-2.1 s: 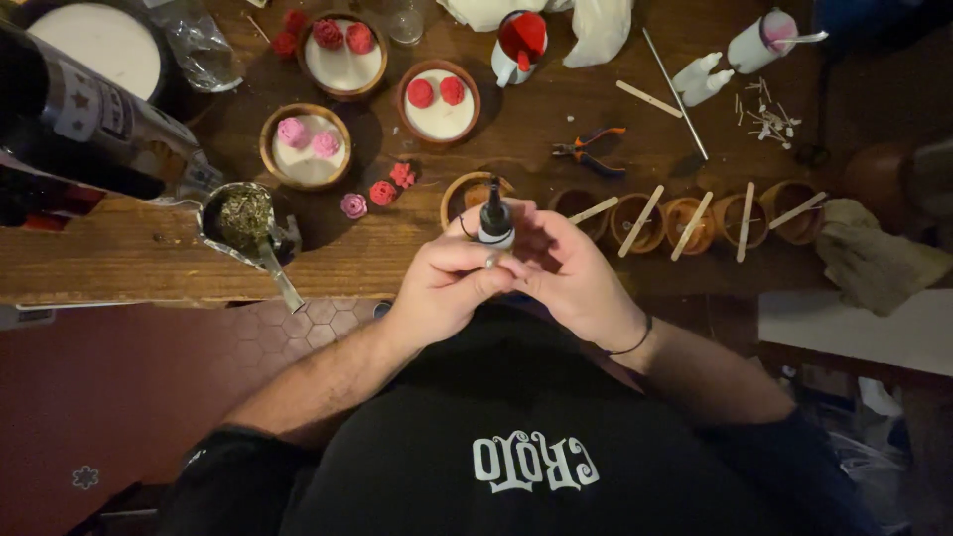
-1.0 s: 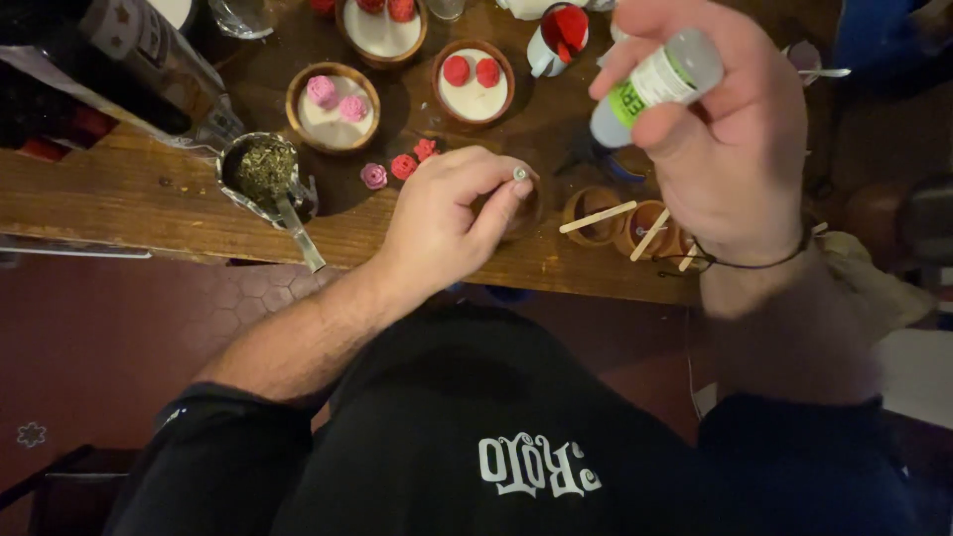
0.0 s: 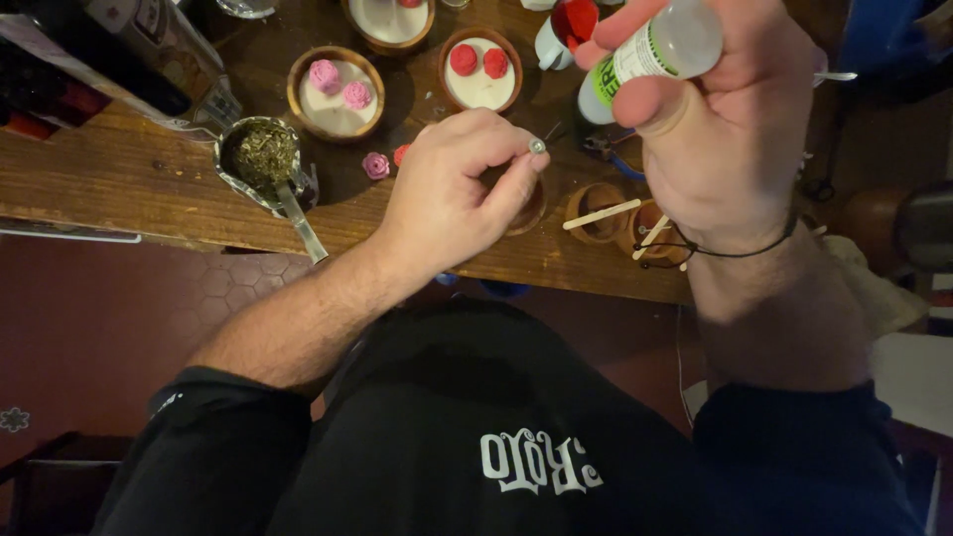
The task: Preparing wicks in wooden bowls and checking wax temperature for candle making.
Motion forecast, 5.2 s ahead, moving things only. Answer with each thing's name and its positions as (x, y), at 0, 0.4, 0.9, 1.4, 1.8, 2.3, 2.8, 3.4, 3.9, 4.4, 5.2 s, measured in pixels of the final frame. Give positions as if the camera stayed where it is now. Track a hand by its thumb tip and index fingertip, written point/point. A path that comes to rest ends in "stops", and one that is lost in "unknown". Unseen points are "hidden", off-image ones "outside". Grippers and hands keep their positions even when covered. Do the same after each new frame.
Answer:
glue bottle with green label and black nozzle: (640, 67) (647, 60) (670, 24) (692, 38) (737, 56) (726, 49) (703, 49) (674, 52) (671, 57) (662, 54) (654, 55)
left hand: (539, 154)/(535, 162) (546, 151)/(543, 157) (552, 150)/(550, 149) (546, 143)/(546, 138) (556, 152)/(551, 163) (560, 153)/(561, 153) (556, 145)/(559, 140) (553, 145)/(554, 142) (552, 146)/(551, 145) (555, 148)/(553, 142) (560, 153)/(552, 146)
right hand: (635, 112)/(611, 42) (629, 99)/(617, 41) (713, 23)/outside (734, 38)/(693, 11) (772, 116)/(720, 17) (744, 98)/(712, 33) (714, 89)/outside (668, 84)/outside (669, 87)/(692, 19) (680, 71)/outside (693, 57)/(677, 3)

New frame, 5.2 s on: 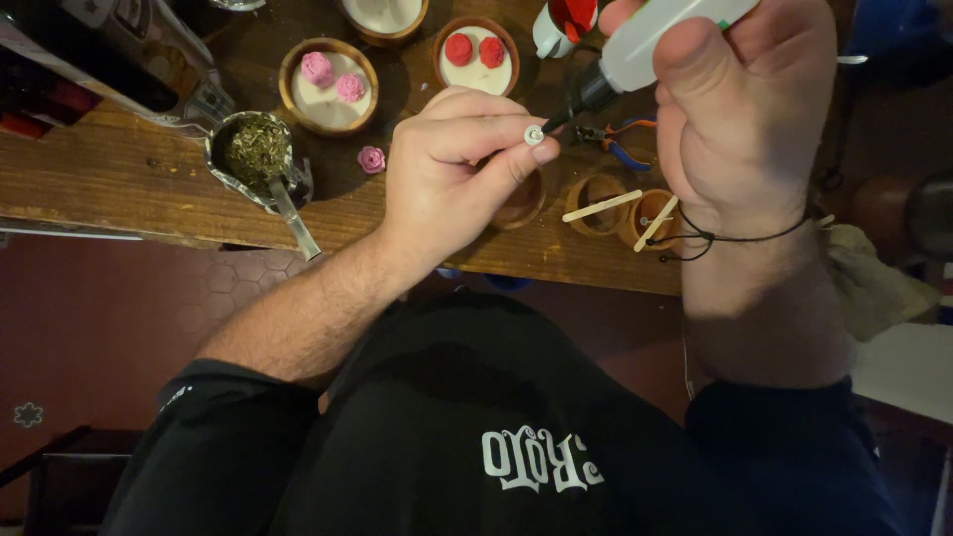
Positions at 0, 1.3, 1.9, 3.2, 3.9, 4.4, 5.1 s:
glue bottle with green label and black nozzle: (646, 45) (667, 17) (653, 28) (614, 68) stops
candle wick with round metal tab: (533, 136) (527, 125) (507, 139) (453, 212) stops
left hand: (553, 147)/(546, 140) (534, 152)/(536, 114) (511, 155)/(503, 141) (457, 211)/(455, 213) (457, 212)/(453, 213) (457, 211)/(454, 214) (463, 206)/(458, 210)
right hand: (686, 46)/outside outside/(726, 12) (657, 37)/outside (631, 43)/(643, 44) (666, 41)/(656, 35) (654, 46)/(653, 45) (652, 43)/(643, 42)

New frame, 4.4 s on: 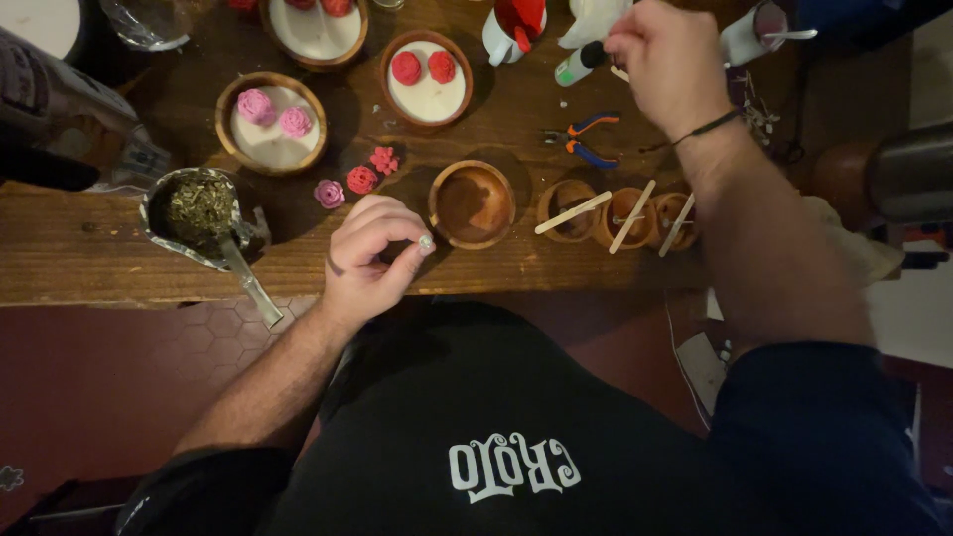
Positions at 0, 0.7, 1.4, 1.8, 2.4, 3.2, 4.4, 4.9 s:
candle wick with round metal tab: (426, 243) (427, 240) (455, 224) (480, 236) (481, 246) (480, 204) (475, 202) (466, 202)
left hand: (430, 240)/(427, 243) (436, 234)/(431, 237) (470, 231)/(460, 230) (497, 248)/(490, 244) (492, 255)/(486, 243) (414, 255)/(411, 252) (409, 253)/(408, 251) (445, 248)/(439, 223)
right hand: (612, 38)/(611, 37) (609, 33)/(600, 31) (575, 126)/(602, 139) (496, 265)/(498, 256) (508, 259)/(511, 253) (500, 195)/(493, 199) (488, 203)/(482, 189) (483, 279)/(482, 255)

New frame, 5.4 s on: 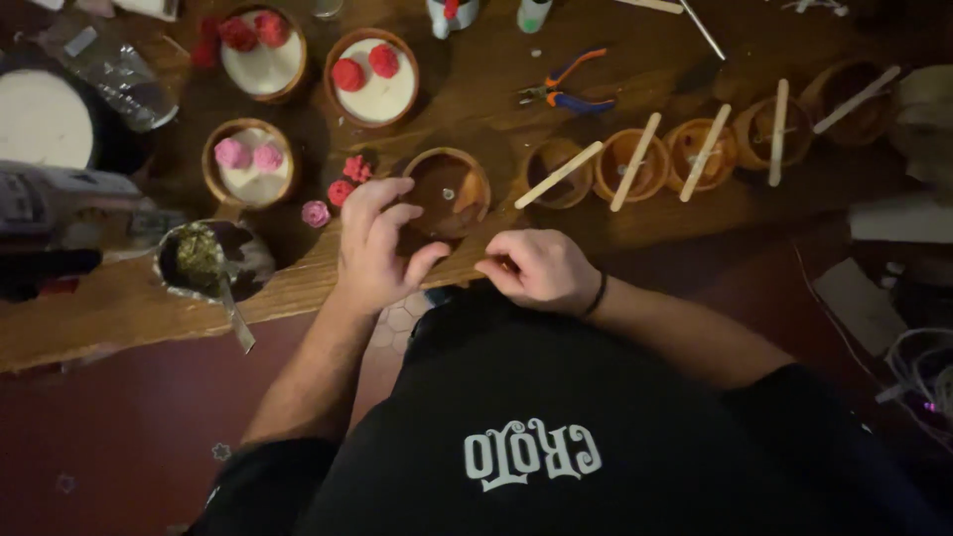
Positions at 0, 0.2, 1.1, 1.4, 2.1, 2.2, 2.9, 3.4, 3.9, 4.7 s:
long thin metal tube: (703, 30) (703, 30) outside outside (576, 128) (568, 136) (627, 115) (617, 130) (537, 155) (494, 169)
left hand: (447, 253)/(417, 210) (439, 252)/(411, 212) (419, 236)/(401, 207) (420, 237)/(404, 208) (411, 263)/(401, 231) (413, 261)/(402, 232) (408, 266)/(399, 238) (410, 272)/(390, 236) (448, 270)/(388, 200) (459, 262)/(400, 187)
right hand: (477, 266)/(487, 248) (497, 292)/(500, 288) (676, 38)/(705, 30) (728, 32)/(724, 35) (590, 121)/(582, 111) (579, 129)/(569, 121) (621, 132)/(613, 135) (577, 171)/(578, 158) (466, 194)/(458, 192) (443, 197)/(436, 196)

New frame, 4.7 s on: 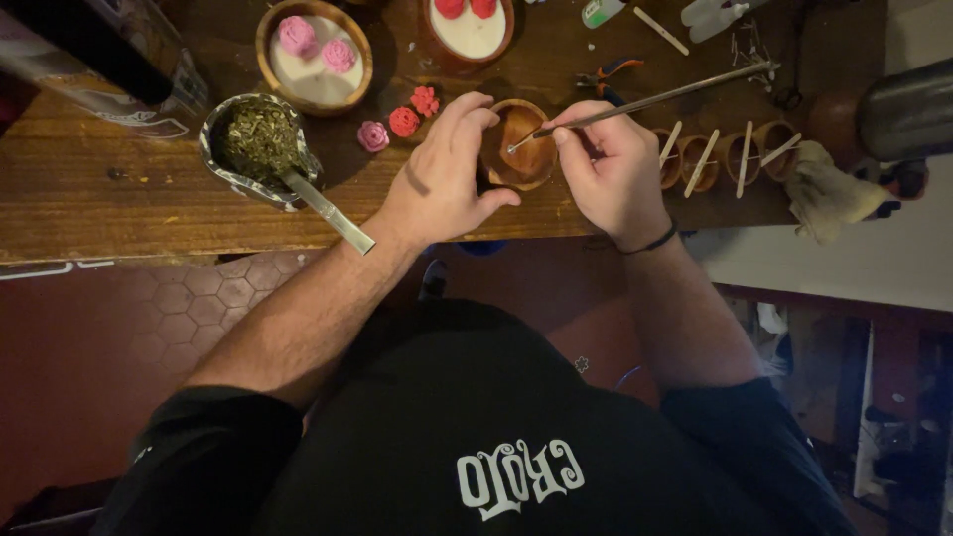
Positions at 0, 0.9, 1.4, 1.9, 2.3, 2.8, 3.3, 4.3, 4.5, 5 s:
long thin metal tube: (652, 100) (633, 103) (606, 121) (597, 127) (591, 130) stops
right hand: (561, 127)/(555, 124) (551, 131)/(546, 130) (539, 143)/(534, 136) (534, 146)/(527, 140) (532, 146)/(524, 143) stops

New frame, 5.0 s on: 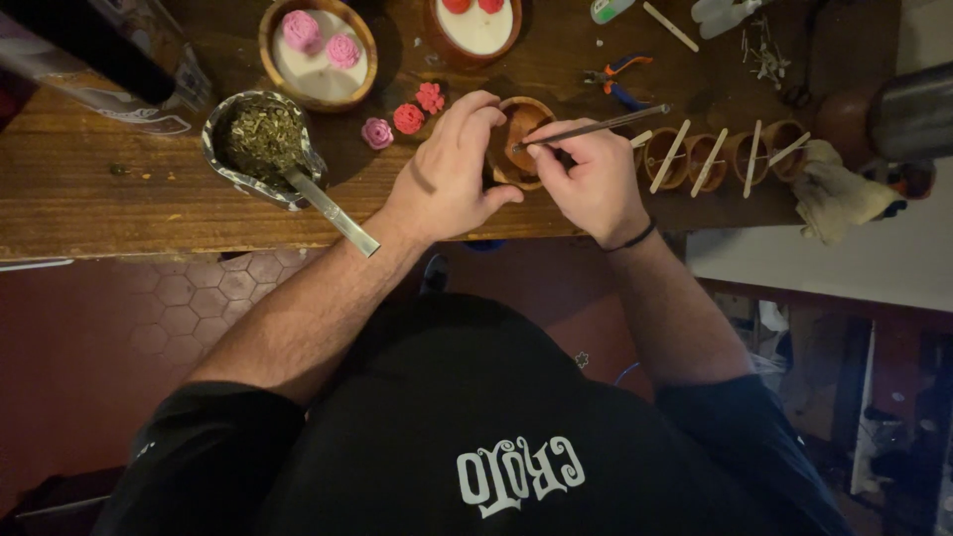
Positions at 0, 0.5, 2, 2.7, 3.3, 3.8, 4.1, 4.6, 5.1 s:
long thin metal tube: (594, 127) (594, 124) (554, 113) (551, 108) (552, 113) (561, 110) (598, 95) (802, 185) (659, 246)
right hand: (538, 146)/(527, 141) (535, 143)/(527, 143) (523, 142)/(515, 140) (520, 142)/(510, 141) (523, 146)/(511, 141) (528, 145)/(517, 143) (558, 136)/(541, 126) (647, 168)/(644, 166) (576, 224)/(577, 212)

